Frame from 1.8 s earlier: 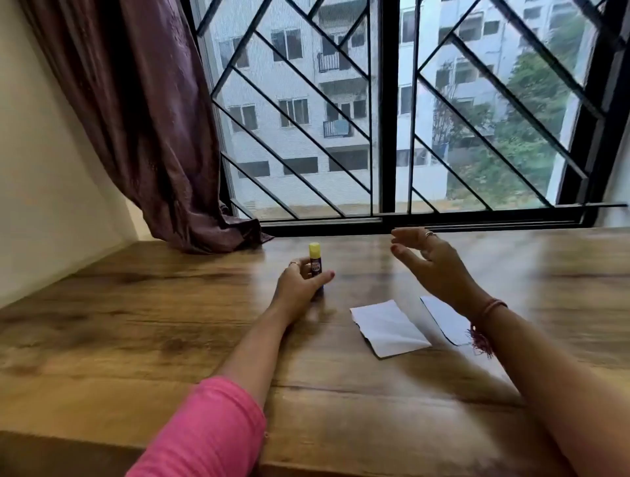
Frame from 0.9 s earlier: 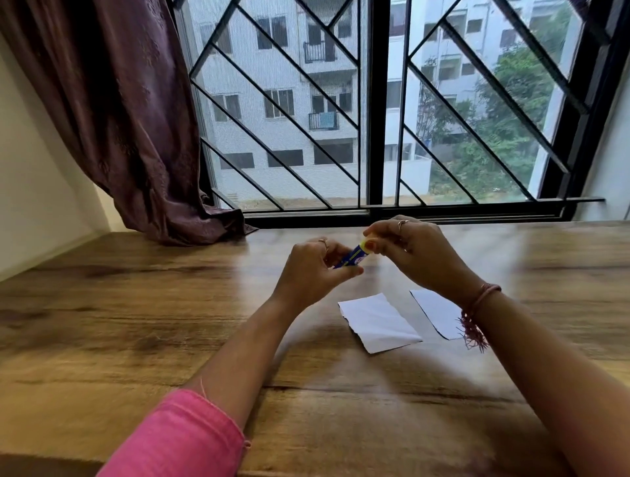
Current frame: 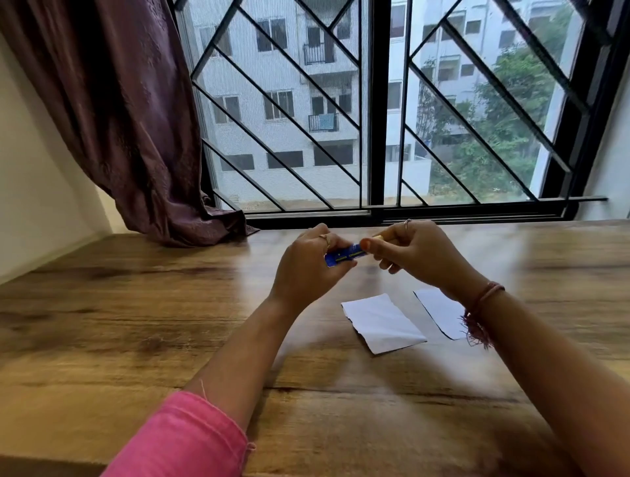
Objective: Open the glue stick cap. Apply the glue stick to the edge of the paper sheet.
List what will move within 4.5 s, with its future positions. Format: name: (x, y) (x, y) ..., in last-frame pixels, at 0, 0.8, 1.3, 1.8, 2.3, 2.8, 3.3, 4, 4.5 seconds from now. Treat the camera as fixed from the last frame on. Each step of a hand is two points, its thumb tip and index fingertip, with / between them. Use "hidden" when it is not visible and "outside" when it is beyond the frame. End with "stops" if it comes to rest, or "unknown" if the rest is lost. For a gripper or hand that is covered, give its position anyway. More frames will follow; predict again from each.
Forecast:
blue glue stick: (345, 255) (285, 245) (286, 237) (319, 229) (326, 228) stops
yellow glue stick cap: (377, 241) (334, 267) (312, 294) stops
left hand: (354, 259)/(349, 243) (294, 246)/(286, 244) (297, 234)/(285, 235) (325, 230)/(321, 223) (333, 230)/(336, 223) (330, 229)/(330, 223) (332, 229)/(332, 227) stops
right hand: (363, 241)/(370, 247) (333, 273)/(330, 255) (312, 288)/(316, 265) (321, 257)/(334, 245) (337, 243)/(327, 253) (328, 241)/(323, 251) (335, 238)/(318, 258) (331, 246)/(324, 257) (332, 238)/(328, 253)

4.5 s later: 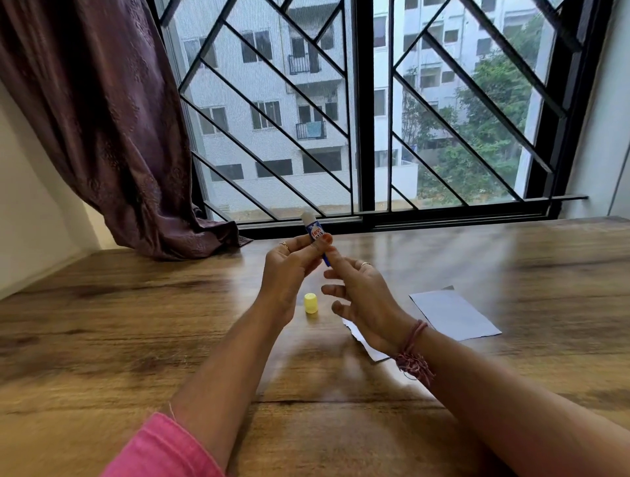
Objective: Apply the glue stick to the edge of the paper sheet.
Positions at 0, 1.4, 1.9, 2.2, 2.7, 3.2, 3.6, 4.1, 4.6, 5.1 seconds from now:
blue glue stick: (319, 238) (327, 241) (341, 250) (347, 249) (413, 258) (440, 276) (444, 284) (427, 291) (424, 297) (421, 296)
white paper sheet with torn edge: (368, 343) (368, 343) (368, 343) (368, 343) (368, 343) (397, 358) (400, 367) (394, 361) stops
left hand: (327, 239)/(327, 238) (334, 243)/(333, 241) (346, 253)/(348, 248) (352, 255)/(341, 246) (354, 316)/(349, 316) (378, 346)/(372, 327) (385, 339)/(382, 319) (391, 359)/(388, 333) (385, 349)/(384, 332) (386, 351)/(386, 331)
right hand: (328, 247)/(324, 262) (344, 247)/(319, 269) (345, 242)/(333, 246) (356, 242)/(341, 245) (418, 263)/(405, 250) (438, 275)/(424, 276) (436, 285)/(423, 286) (416, 296)/(414, 303) (413, 302)/(409, 304) (411, 304)/(409, 301)

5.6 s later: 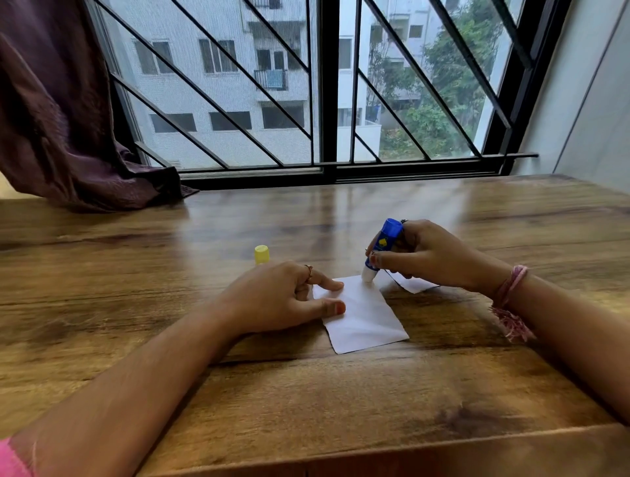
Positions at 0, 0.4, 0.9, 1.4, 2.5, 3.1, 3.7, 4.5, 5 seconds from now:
blue glue stick: (383, 248) (385, 255) (387, 257) (390, 273) (396, 285) (396, 287) (411, 261) (438, 270) (429, 281)
left hand: (343, 304)/(344, 285) (342, 302)/(342, 285) (342, 302)/(342, 285) (343, 304)/(342, 285) (343, 304)/(344, 287) (342, 304)/(344, 287) (344, 305)/(341, 287) (350, 306)/(362, 300) (354, 314)/(362, 304)
right hand: (371, 257)/(369, 255) (374, 262)/(371, 261) (374, 266)/(374, 264) (380, 284)/(381, 280) (386, 300)/(389, 294) (390, 302)/(389, 296) (404, 272)/(400, 275) (417, 272)/(425, 289) (403, 290)/(418, 304)

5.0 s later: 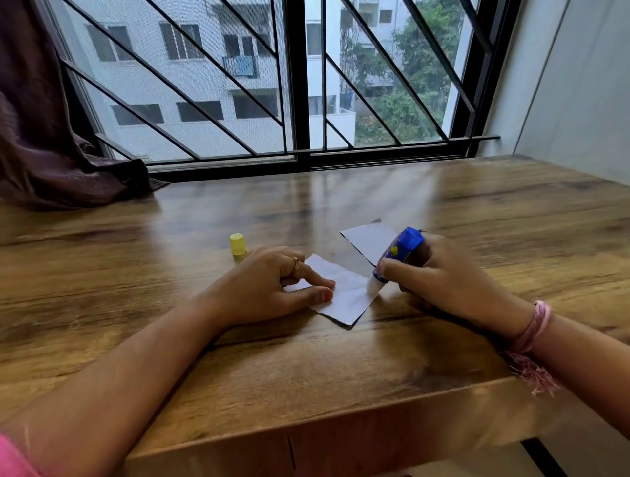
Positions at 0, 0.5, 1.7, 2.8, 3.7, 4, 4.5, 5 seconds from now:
blue glue stick: (397, 257) (397, 252) (381, 274) (419, 221) (397, 245) (392, 250) stops
white paper sheet with torn edge: (335, 290) (334, 290) (332, 290) (324, 292) (325, 306) stops
left hand: (329, 293)/(337, 283) (333, 293)/(339, 282) (330, 291)/(336, 283) (314, 272)/(332, 280) (330, 294)/(349, 279) stops
right hand: (374, 266)/(388, 279) (378, 260)/(378, 272) (361, 289)/(362, 294) (401, 219)/(397, 234) (380, 248)/(383, 257) (373, 258)/(379, 264) (373, 256)/(379, 264) (369, 260)/(379, 269)

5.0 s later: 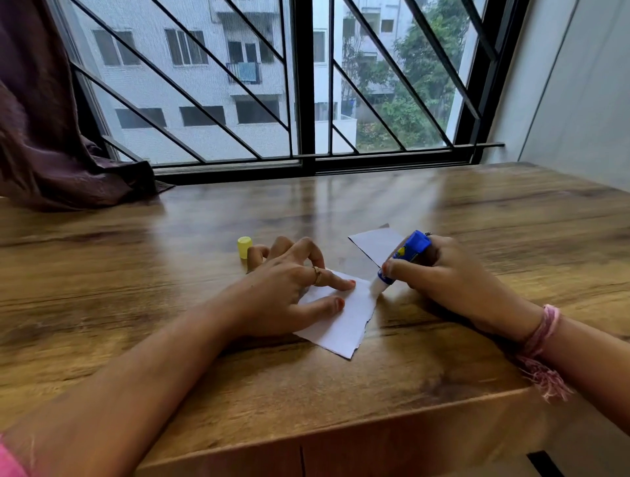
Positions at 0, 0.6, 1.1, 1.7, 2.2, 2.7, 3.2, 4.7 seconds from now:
blue glue stick: (402, 260) (396, 267) (386, 282) (385, 286) (381, 288) (382, 293) (407, 249) (390, 285)
left hand: (344, 298)/(357, 284) (344, 299)/(357, 284) (344, 299)/(357, 283) (344, 298)/(356, 283) (346, 298)/(355, 282) (344, 298)/(355, 280) (339, 267)/(331, 254) (351, 299)/(343, 280)
right hand: (380, 265)/(390, 275) (378, 275)/(378, 279) (370, 290)/(367, 295) (366, 298)/(371, 301) (366, 299)/(371, 303) (366, 305)/(371, 311) (393, 253)/(387, 253) (378, 297)/(370, 296)

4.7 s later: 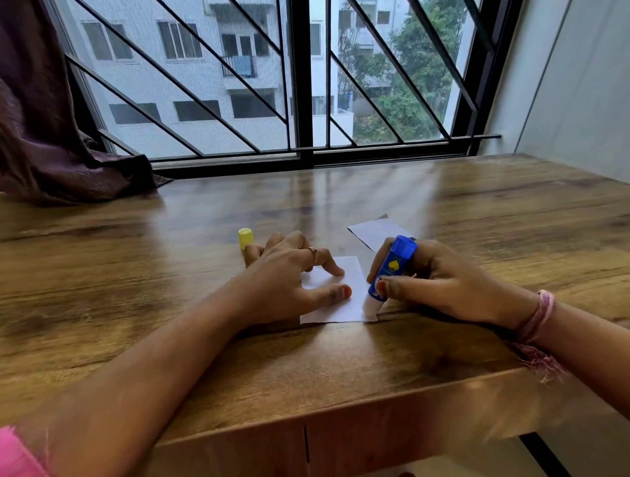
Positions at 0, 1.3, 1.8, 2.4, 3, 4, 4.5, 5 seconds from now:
blue glue stick: (390, 271) (409, 238) (399, 247) (396, 252) (390, 264) (384, 279) (388, 260) (386, 267)
left hand: (351, 287)/(343, 269) (359, 293)/(343, 289) (352, 286)/(347, 281) (352, 285)/(345, 286) (351, 284)/(344, 285) (349, 282)/(343, 282) stops
right hand: (378, 283)/(370, 283) (395, 235)/(396, 251) (381, 253)/(383, 260) (378, 260)/(379, 270) (374, 272)/(369, 276) (366, 291)/(360, 296) (372, 274)/(371, 276) (371, 281)/(366, 281)

